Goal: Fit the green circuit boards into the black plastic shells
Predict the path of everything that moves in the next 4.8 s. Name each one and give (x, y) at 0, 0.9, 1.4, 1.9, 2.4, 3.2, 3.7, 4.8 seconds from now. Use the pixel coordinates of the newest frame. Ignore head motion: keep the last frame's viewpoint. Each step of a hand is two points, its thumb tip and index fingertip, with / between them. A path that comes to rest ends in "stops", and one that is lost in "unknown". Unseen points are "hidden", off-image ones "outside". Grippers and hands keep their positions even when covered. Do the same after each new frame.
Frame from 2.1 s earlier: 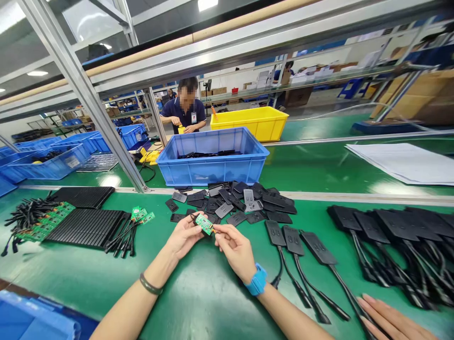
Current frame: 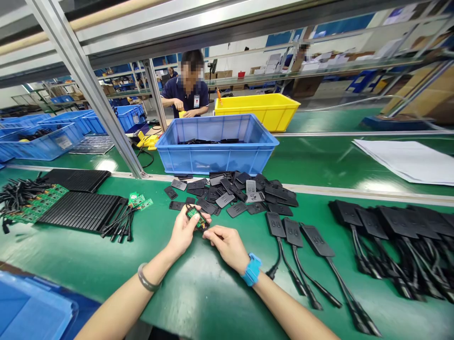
green circuit board with cables: (196, 217) (182, 207) (193, 210) hidden hidden hidden hidden hidden
black plastic shell base: (196, 215) (182, 210) (193, 210) (208, 227) (209, 227) hidden hidden hidden
black plastic shell cover: hidden (203, 217) (214, 220) (211, 226) (210, 226) (243, 224) (264, 222) (264, 222)
green circuit board with cables: (145, 204) (145, 204) (145, 204) (145, 204) (145, 204) (145, 204) (145, 204) (209, 210)
left hand: (201, 214)/(199, 209) (188, 206)/(186, 207) (202, 221)/(199, 209) (219, 247)/(217, 224) (220, 242)/(218, 226) (218, 252)/(222, 223) (126, 211)/(127, 210) (215, 186)/(216, 177)
right hand: (205, 230)/(204, 242) (203, 236)/(204, 226) (218, 223)/(213, 210) (216, 221)/(218, 216) (216, 221)/(218, 215) (243, 221)/(238, 206) (213, 237)/(202, 230) (217, 220)/(209, 226)

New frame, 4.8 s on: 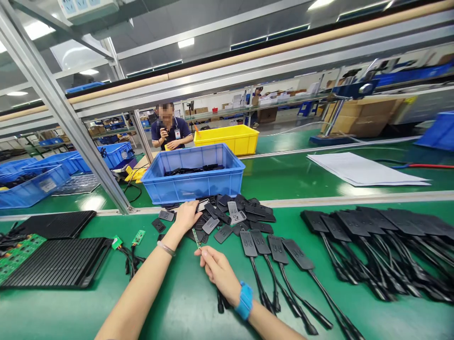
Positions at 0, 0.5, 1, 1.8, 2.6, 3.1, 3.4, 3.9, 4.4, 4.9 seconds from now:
green circuit board with cables: (196, 239) (196, 231) (190, 243) (187, 251) (184, 252) (173, 243) (177, 241) (191, 247) hidden hidden
black plastic shell base: hidden (182, 226) (183, 243) (184, 251) (182, 250) (171, 244) (176, 242) (189, 248) (194, 256) (197, 259)
black plastic shell cover: hidden hidden hidden hidden (192, 236) (190, 235) (194, 254) (199, 249) (194, 255) (196, 258)
left hand: (200, 212)/(201, 203) (186, 231)/(186, 219) (184, 248)/(186, 229) (187, 244)/(188, 241) (186, 247)/(184, 242) (176, 236)/(177, 234) (186, 249)/(182, 233) (201, 268)/(200, 248) (206, 272)/(206, 254) (207, 268)/(207, 252)
right hand: (201, 248)/(196, 256) (206, 246)/(204, 239) (200, 253)/(197, 251) (194, 264)/(200, 275) (194, 260)/(198, 276) (190, 266)/(191, 243) (198, 257)/(193, 246) (205, 243)/(205, 235) (200, 250)/(200, 240) (202, 246)/(197, 248)

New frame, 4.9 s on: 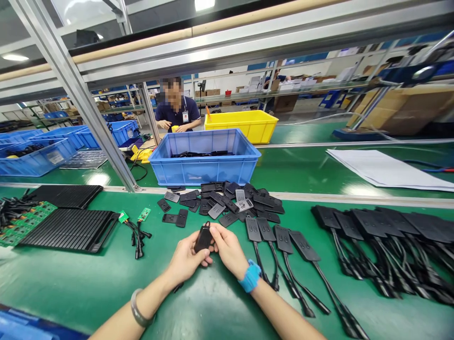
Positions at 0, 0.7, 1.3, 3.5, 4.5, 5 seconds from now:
black plastic shell cover: (203, 239) (239, 224) (235, 246) hidden hidden hidden
green circuit board with cables: (144, 214) (144, 214) (144, 214) (140, 219) (240, 214) (203, 224)
left hand: (212, 249)/(212, 235) (211, 254)/(208, 229) (203, 245)/(203, 226) (134, 229)/(133, 221) (202, 190)/(208, 183) (197, 227)/(198, 219)
right hand: (209, 228)/(203, 229) (234, 227)/(246, 212) (228, 250)/(239, 225) (261, 219)/(255, 209) (234, 224)/(231, 222) (213, 234)/(206, 225)

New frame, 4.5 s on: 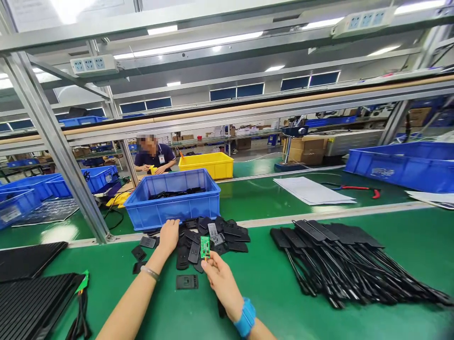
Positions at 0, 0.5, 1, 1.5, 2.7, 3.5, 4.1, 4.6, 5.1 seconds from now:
green circuit board with cables: (205, 247) (172, 265) (164, 275) (161, 274) (162, 281) (160, 277) (157, 268) (163, 268) (172, 278)
black plastic shell base: hidden (166, 273) (165, 278) (166, 279) (166, 284) (164, 280) (160, 271) (166, 272) (176, 283)
black plastic shell cover: hidden hidden hidden hidden (185, 280) (186, 291) (188, 298) (190, 289) (186, 277)
left hand: (177, 229)/(182, 221) (170, 271)/(171, 262) (174, 284)/(171, 268) (173, 279)/(173, 267) (166, 276)/(165, 274) (163, 270)/(163, 270) (169, 279)/(164, 265) (176, 281)/(171, 269) (187, 306)/(186, 281)
right hand: (201, 259)/(200, 258) (185, 275)/(178, 265) (182, 288)/(174, 276) (182, 290)/(170, 280) (177, 291)/(185, 307) (175, 296)/(180, 303) (181, 308)/(186, 292) (194, 294)/(190, 280) (186, 279)/(186, 257)

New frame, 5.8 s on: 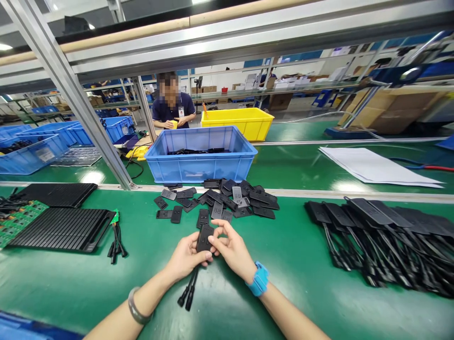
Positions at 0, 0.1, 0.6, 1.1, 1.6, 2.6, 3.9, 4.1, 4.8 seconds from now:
black plastic shell cover: (205, 239) (206, 240) (218, 237) (268, 237) stops
green circuit board with cables: (115, 217) (115, 217) (115, 217) (115, 217) (142, 214) (206, 228) (204, 226) (202, 229) (194, 234)
left hand: (216, 255)/(214, 239) (216, 255)/(215, 237) (224, 275)/(218, 234) (166, 228)/(166, 215) (127, 227)/(130, 220) (222, 208)/(226, 192) (194, 212)/(198, 214) (202, 234)/(201, 218) (197, 228)/(198, 225)
right hand: (210, 234)/(210, 224) (212, 230)/(208, 230) (215, 237)/(215, 215) (222, 236)/(216, 226) (210, 249)/(201, 245) (209, 239)/(205, 234) (216, 230)/(213, 225) (213, 233)/(209, 229) (204, 245)/(206, 245)

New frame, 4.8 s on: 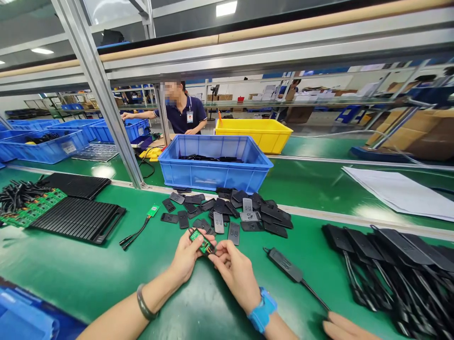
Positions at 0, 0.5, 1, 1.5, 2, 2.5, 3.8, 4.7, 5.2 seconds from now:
green circuit board with cables: (201, 242) (200, 243) (201, 244) (200, 237) (213, 240) hidden hidden hidden hidden
black plastic shell base: (201, 242) (200, 242) (200, 242) (199, 238) (211, 242) (215, 251) hidden hidden hidden
black plastic shell cover: (233, 233) (233, 233) (233, 233) (234, 233) (219, 246) (216, 250) (284, 249) stops
green circuit board with cables: (152, 212) (152, 212) (152, 212) (152, 212) (152, 212) (152, 212) (228, 233) (238, 221) (215, 231)
black plastic shell base: hidden hidden hidden hidden hidden hidden hidden (215, 207) (213, 236)
left hand: (204, 235)/(204, 233) (203, 236)/(201, 232) (204, 239)/(201, 234) (208, 237)/(206, 233) (223, 265)/(220, 246) (227, 267)/(225, 250) (195, 226)/(198, 218) (211, 215)/(222, 198) (220, 247)/(209, 207)
right hand: (210, 254)/(211, 255) (208, 254)/(212, 266) (207, 251)/(214, 265) (228, 238)/(236, 222) (227, 235)/(226, 235) (223, 237)/(219, 245) (222, 241)/(214, 229) (246, 230)/(240, 216) (231, 242)/(226, 234)

